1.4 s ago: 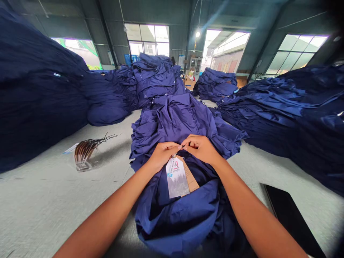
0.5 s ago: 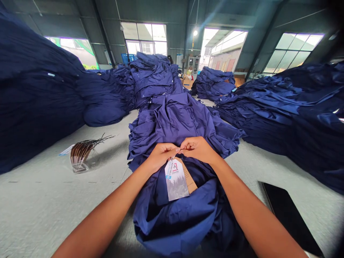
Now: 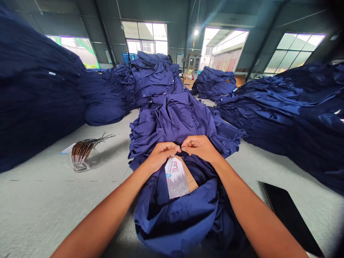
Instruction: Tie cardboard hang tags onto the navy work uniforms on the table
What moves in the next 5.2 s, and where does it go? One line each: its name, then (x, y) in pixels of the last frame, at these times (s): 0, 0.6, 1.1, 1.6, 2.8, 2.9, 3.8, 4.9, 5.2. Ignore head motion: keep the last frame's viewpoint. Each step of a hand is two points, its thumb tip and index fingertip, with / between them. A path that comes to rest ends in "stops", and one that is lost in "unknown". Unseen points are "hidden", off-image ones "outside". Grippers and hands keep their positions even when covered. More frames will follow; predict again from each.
navy work uniform: (180, 211) (180, 212) (181, 212) (180, 212) (179, 211) (179, 212) (185, 205) (185, 154) (185, 119)
left hand: (181, 150)/(180, 153) (183, 151)/(182, 154) (185, 152)/(180, 157) (184, 149)/(179, 156) (181, 153)/(176, 158) (181, 153)/(176, 158) (163, 257)/(148, 225) (144, 147)/(139, 148) (157, 98)/(152, 95)
right hand: (182, 151)/(183, 150) (185, 151)/(184, 155) (187, 153)/(189, 158) (183, 148)/(190, 154) (184, 153)/(188, 158) (184, 152)/(188, 159) (213, 218)/(217, 207) (236, 148)/(230, 148) (223, 102)/(225, 113)

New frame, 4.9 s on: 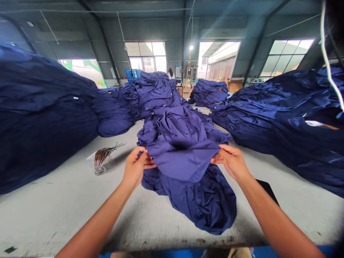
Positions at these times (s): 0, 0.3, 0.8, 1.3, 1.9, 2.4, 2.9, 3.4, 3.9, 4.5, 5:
navy work uniform: (183, 156) (182, 125) (179, 133) (178, 134) (179, 137) (176, 132) (180, 136) stops
white and brown cardboard hang tag set: hidden hidden hidden hidden hidden hidden hidden hidden (108, 160) (132, 154) (188, 175)
left hand: (150, 151)/(146, 152) (158, 115)/(154, 113) (178, 118)/(171, 117) (173, 118)/(168, 120) (173, 122)/(169, 121) (169, 125)/(167, 121) (108, 171)/(108, 169) (109, 176)/(92, 164) (106, 176)/(91, 165) (103, 172)/(89, 166) (182, 173)/(182, 154)
right hand: (214, 148)/(213, 149) (208, 114)/(210, 122) (177, 121)/(178, 113) (180, 120)/(183, 120) (181, 124)/(184, 121) (180, 123)/(180, 119) (120, 171)/(119, 170) (103, 172)/(108, 164) (107, 160)/(112, 152) (138, 143)/(132, 138) (190, 158)/(183, 161)

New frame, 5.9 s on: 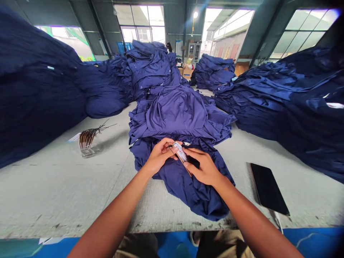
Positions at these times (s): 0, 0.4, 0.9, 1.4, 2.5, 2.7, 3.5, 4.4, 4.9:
white and brown cardboard hang tag set: (181, 156) (188, 154) (188, 154) (183, 158) (198, 167) (197, 166) (197, 166) (196, 166) (196, 163)
navy work uniform: (185, 179) (185, 179) (185, 179) (185, 179) (188, 177) (187, 175) (182, 173) stops
left hand: (179, 148)/(176, 145) (177, 144)/(175, 143) (180, 146)/(179, 144) (178, 145)/(178, 142) (180, 150)/(186, 147) (179, 144)/(184, 146) (184, 143)/(186, 139) (183, 139)/(182, 142) (184, 141)/(183, 140)
right hand: (185, 163)/(180, 150) (199, 149)/(192, 154) (197, 149)/(190, 150) (188, 158)/(181, 154) (198, 161)/(194, 159) (195, 147)/(192, 147) (190, 142)/(190, 142) (192, 164)/(186, 152) (192, 171)/(189, 164)

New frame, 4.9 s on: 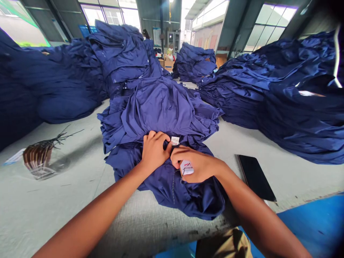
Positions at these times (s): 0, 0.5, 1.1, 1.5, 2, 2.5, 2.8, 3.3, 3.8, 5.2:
white and brown cardboard hang tag set: (187, 168) (184, 160) (185, 163) (185, 155) (184, 154) (183, 152) (182, 153) (182, 154) (187, 157) (185, 151)
left hand: (171, 143)/(170, 143) (167, 146)/(175, 147) (169, 148)/(172, 148) (169, 140)/(171, 142) (169, 140)/(171, 143) (173, 142)/(174, 142) (172, 142)/(173, 145) (171, 142)/(172, 144) (169, 139)/(170, 141) (177, 144)/(174, 145)
right hand: (184, 178)/(179, 172) (177, 166)/(174, 166) (181, 166)/(183, 169) (180, 157)/(184, 162) (179, 154)/(181, 158) (175, 152)/(175, 155) (175, 153)/(175, 156) (175, 153)/(174, 155) (186, 158)/(175, 160) (175, 149)/(176, 155)

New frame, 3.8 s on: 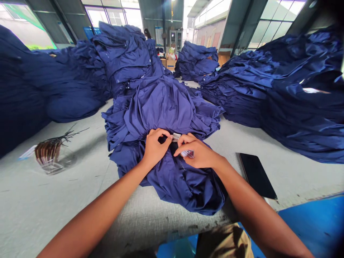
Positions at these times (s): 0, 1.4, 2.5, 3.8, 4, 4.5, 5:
left hand: (170, 137)/(170, 138) (177, 141)/(174, 142) (178, 142)/(177, 145) (176, 141)/(178, 140) (174, 140)/(177, 137) (179, 142)/(183, 137) (180, 143)/(180, 143)
right hand: (186, 155)/(175, 157) (176, 147)/(176, 152) (181, 141)/(181, 144) (194, 130)/(194, 134) (187, 136)/(188, 140) (183, 141)/(183, 145) (182, 141)/(179, 139)

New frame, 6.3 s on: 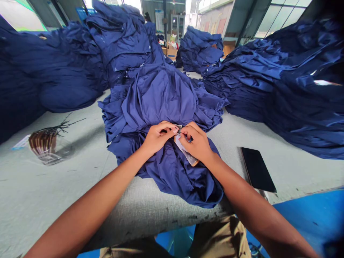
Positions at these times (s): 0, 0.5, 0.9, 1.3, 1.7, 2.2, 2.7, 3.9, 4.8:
left hand: (179, 131)/(178, 131) (180, 135)/(176, 137) (180, 139)/(177, 141) (181, 139)/(179, 139) (180, 137)/(180, 137) stops

